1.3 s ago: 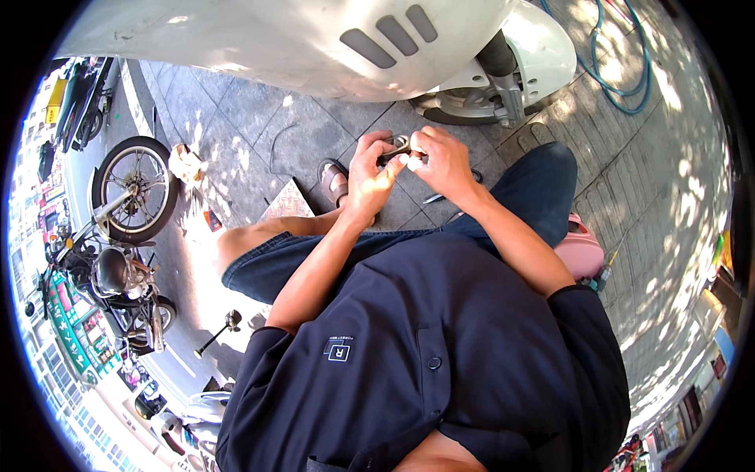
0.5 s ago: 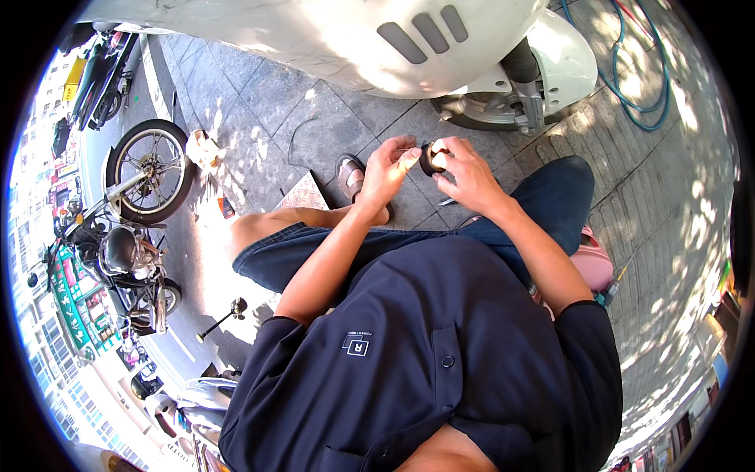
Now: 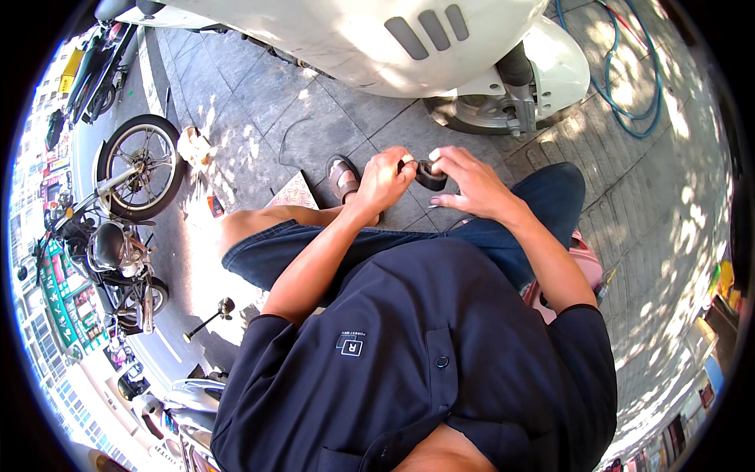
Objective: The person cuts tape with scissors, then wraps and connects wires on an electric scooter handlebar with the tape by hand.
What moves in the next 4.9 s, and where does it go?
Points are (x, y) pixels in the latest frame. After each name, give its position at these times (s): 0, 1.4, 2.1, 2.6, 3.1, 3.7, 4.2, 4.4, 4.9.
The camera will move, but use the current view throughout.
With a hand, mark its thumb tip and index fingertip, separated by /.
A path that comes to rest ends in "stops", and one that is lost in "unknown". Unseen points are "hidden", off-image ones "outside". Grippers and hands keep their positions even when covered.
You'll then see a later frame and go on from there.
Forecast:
roll of black electrical tape: (431, 176) (364, 139) (355, 126) (348, 124) (367, 121) (397, 122) (401, 148) (418, 161) (415, 174)
black-handled scissors: (438, 204) (455, 198) (440, 189) (418, 181) (402, 177) (421, 171) (442, 164) (474, 173) hidden
short strip of black tape: hidden hidden hidden hidden hidden (376, 141) (395, 150) (413, 160) (395, 145)
left hand: (414, 165)/(409, 165) (330, 141)/(335, 141) (324, 134)/(330, 135) (317, 138)/(322, 135) (337, 143)/(341, 142) (355, 143)/(360, 149) (391, 145)/(398, 147) (414, 159)/(416, 157) (382, 155)/(381, 152)
right hand: (439, 194)/(438, 176) (471, 192)/(462, 179) (447, 189)/(438, 178) (424, 196)/(394, 173) (395, 173)/(380, 181) (424, 167)/(402, 175) (433, 171)/(439, 167) (466, 176)/(475, 165) (406, 166)/(397, 143)

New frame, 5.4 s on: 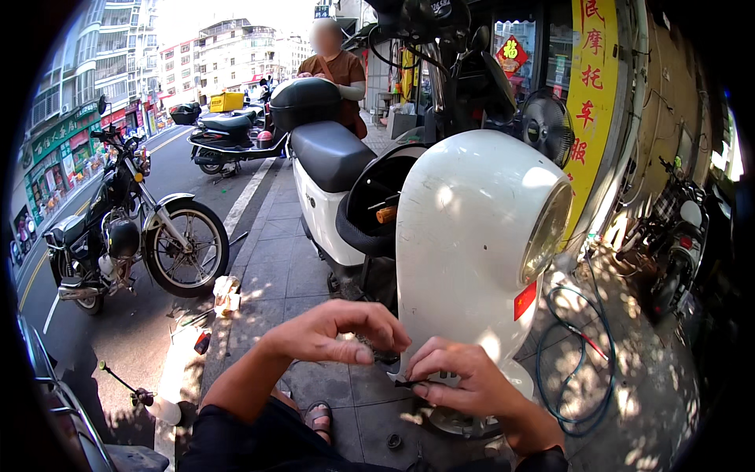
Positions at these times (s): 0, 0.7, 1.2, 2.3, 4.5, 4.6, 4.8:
short strip of black tape: (406, 383) (435, 63) (429, 70) (432, 62) (421, 69) stops
left hand: (373, 354)/(388, 342) (380, 50)/(378, 46) (398, 62)/(392, 64) (413, 74)/(407, 73) (401, 73)/(401, 65) (402, 72)/(402, 62) (408, 74)/(407, 63)
right hand: (420, 384)/(418, 372) (446, 62)/(442, 60) (438, 69)/(433, 66) (439, 65)/(437, 61) (424, 70)/(421, 70) stops

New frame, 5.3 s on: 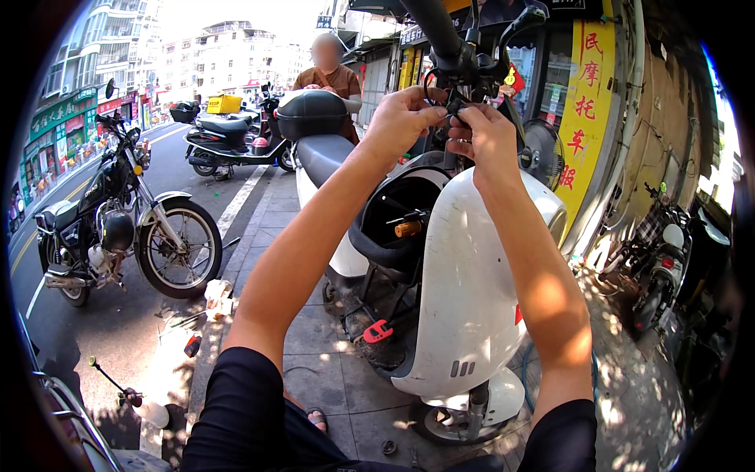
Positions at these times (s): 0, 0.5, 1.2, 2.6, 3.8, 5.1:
right hand: (465, 109)/(458, 112) (462, 105)/(456, 110) (460, 104)/(453, 107) (451, 102)/(446, 104) (450, 103)/(443, 103) (450, 99)/(451, 100)

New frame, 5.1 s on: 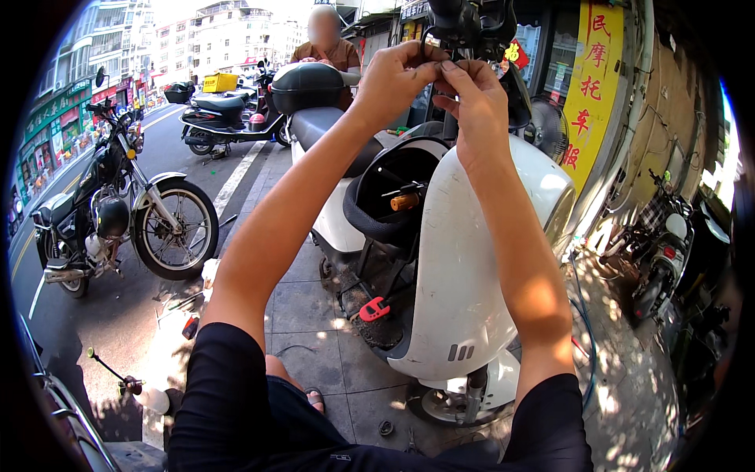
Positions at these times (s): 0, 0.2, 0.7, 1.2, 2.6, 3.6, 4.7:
thin black scooter wire: (423, 55) (421, 56) (420, 53) (419, 53) (412, 45) (414, 49) (418, 50)
right hand: (448, 62)/(450, 64) (445, 55)/(446, 60) (452, 63)/(449, 66) (442, 60)/(443, 69) (448, 79)/(434, 70) (452, 69)/(449, 67) (444, 61)/(441, 66)

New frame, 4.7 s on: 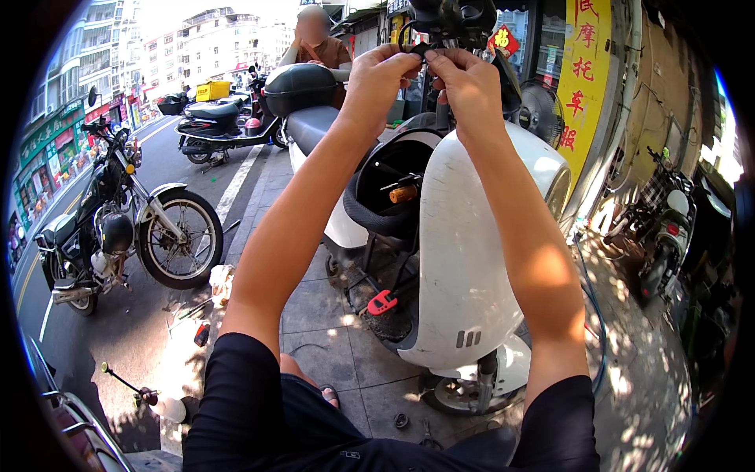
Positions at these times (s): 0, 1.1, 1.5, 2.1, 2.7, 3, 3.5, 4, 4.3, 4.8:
left hand: (416, 55)/(419, 59) (413, 56)/(415, 48) (416, 48)/(423, 54) (423, 52)/(425, 56) (418, 49)/(427, 55) (416, 54)/(422, 58) (426, 68)/(421, 61) (420, 58)/(419, 61) stops
right hand: (430, 54)/(428, 59) (424, 51)/(424, 61) (428, 50)/(426, 60) (446, 67)/(437, 60) (438, 65)/(437, 57) (436, 55)/(429, 58) (433, 48)/(432, 64) stops

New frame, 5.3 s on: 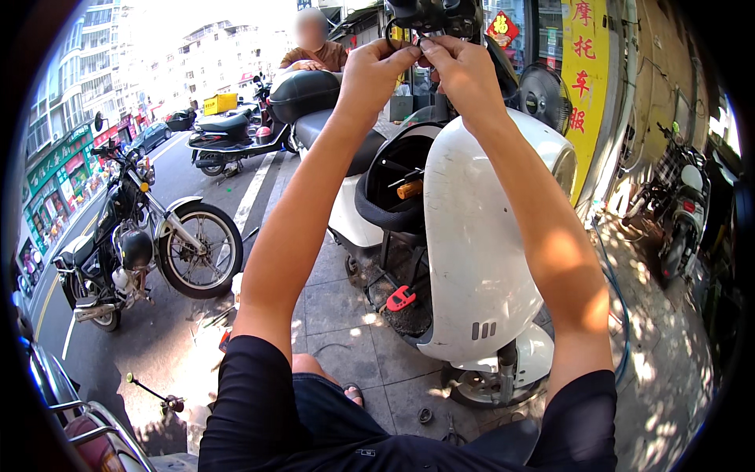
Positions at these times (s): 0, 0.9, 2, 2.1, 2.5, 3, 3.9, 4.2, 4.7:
left hand: (415, 51)/(414, 56) (420, 59)/(416, 58) (402, 62)/(410, 61) (402, 62)/(406, 60) (412, 61)/(403, 66) (417, 61)/(413, 65) (408, 51)/(418, 43) (418, 41)/(417, 36) (403, 31)/(413, 32)
right hand: (427, 43)/(420, 48) (414, 37)/(423, 44) (432, 42)/(434, 57) (441, 41)/(439, 51) (424, 49)/(416, 44) (425, 52)/(417, 46) (438, 54)/(430, 44) (435, 56)/(429, 44) (436, 62)/(432, 53)

